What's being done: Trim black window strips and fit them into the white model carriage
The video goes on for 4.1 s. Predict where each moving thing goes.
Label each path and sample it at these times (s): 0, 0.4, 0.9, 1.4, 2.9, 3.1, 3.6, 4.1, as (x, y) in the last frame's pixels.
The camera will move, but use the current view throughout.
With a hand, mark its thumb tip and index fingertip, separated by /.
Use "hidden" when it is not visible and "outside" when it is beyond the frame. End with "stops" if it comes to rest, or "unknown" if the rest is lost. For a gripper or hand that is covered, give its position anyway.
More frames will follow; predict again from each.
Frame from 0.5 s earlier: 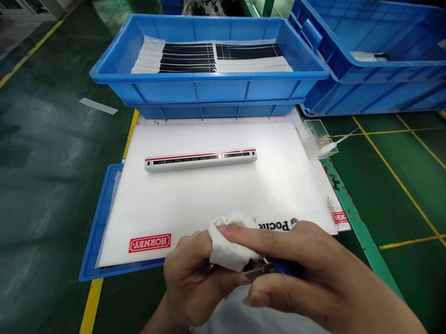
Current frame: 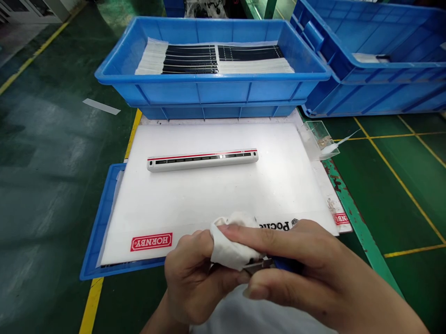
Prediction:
blue utility knife: (280, 264) (282, 269) (279, 269) (282, 274) hidden hidden hidden hidden
left hand: (255, 271)/(244, 263) (259, 279)/(245, 268) (260, 277)/(247, 268) (260, 285)/(246, 275) unknown
right hand: (236, 285)/(208, 236) (242, 298)/(211, 230) (235, 298)/(207, 249) (240, 300)/(207, 239) unknown

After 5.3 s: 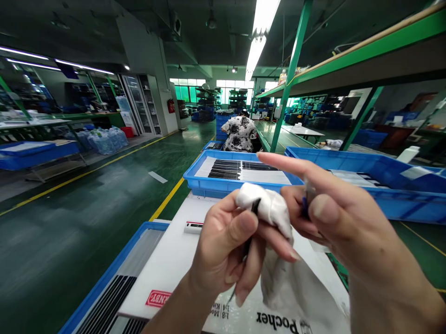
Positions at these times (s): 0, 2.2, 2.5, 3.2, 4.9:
black window strip: (248, 243) hidden hidden (256, 279) (257, 295)
white cloth: (282, 255) (252, 276) (251, 268) (253, 262) (248, 276)
blue utility knife: (307, 201) (285, 299) (293, 295) (289, 295) (277, 299)
right hand: (300, 197)/(262, 158) (253, 310)/(241, 255) (262, 320)/(254, 244) outside/(254, 254) (248, 318)/(233, 275)

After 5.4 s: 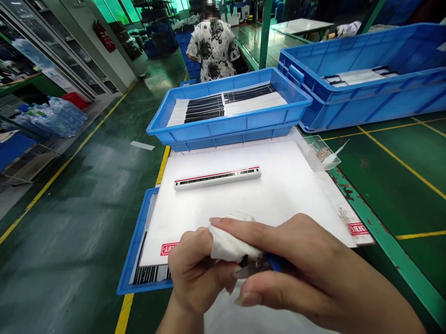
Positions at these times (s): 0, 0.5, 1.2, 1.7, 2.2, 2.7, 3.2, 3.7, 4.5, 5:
black window strip: (244, 261) (242, 255) (242, 253) (242, 254) (242, 253) (240, 252) (240, 250) (224, 262) hidden hidden
white cloth: (231, 241) (230, 240) (231, 238) (231, 239) (231, 239) (229, 239) (228, 238) (227, 237) (248, 239) hidden
blue utility knife: (272, 263) (271, 257) (270, 256) (269, 257) (268, 254) (266, 254) (262, 250) (261, 248) hidden hidden
left hand: (248, 269)/(245, 267) (248, 270)/(240, 263) (247, 266)/(234, 263) (246, 258)/(232, 265) (248, 261)/(230, 267) (247, 264)/(231, 266) (243, 257)/(228, 264) (237, 256)/(226, 263) unknown
right hand: (230, 298)/(209, 246) (228, 286)/(210, 247) (228, 281)/(210, 241) (227, 284)/(213, 246) (227, 279)/(211, 246) (222, 276)/(207, 247) (225, 282)/(206, 242) (223, 265)/(204, 234) unknown

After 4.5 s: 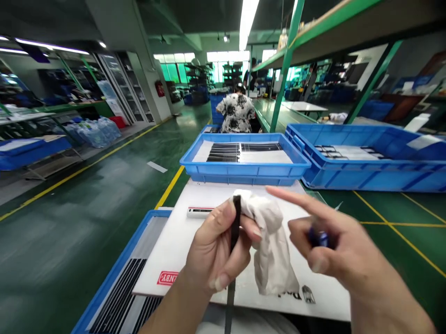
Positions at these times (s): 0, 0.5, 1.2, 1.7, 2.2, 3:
black window strip: (233, 264) hidden hidden hidden (220, 224) (238, 170)
white cloth: (270, 243) hidden hidden hidden (297, 243) (267, 194)
blue utility knife: (319, 238) hidden hidden hidden (342, 210) (259, 225)

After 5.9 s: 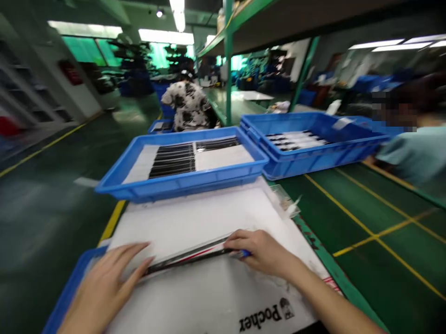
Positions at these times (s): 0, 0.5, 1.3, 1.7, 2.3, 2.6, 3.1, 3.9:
white model carriage with red stripe: (190, 255) (192, 254) (197, 249) (198, 251) (194, 253) (195, 253) (196, 258) (198, 259)
black window strip: (187, 261) (196, 252) (198, 252) (198, 253) (194, 257) (196, 259) (201, 259) (204, 257)
blue utility knife: (244, 253) (242, 239) (251, 235) (251, 233) (250, 233) (250, 234) (253, 237) (254, 239)
left hand: (153, 271)/(155, 250) (176, 263)/(185, 256) (187, 259)/(194, 250) (187, 259)/(196, 252) (235, 270)/(227, 238) (245, 269)/(227, 232) (225, 274)/(209, 237) (203, 288)/(188, 252)
right hand: (240, 254)/(221, 250) (230, 240)/(221, 235) (236, 230)/(237, 233) (236, 233)/(237, 232) (237, 234)/(237, 233) (237, 235)/(238, 233) (237, 235)/(240, 233) (238, 239)/(242, 235)

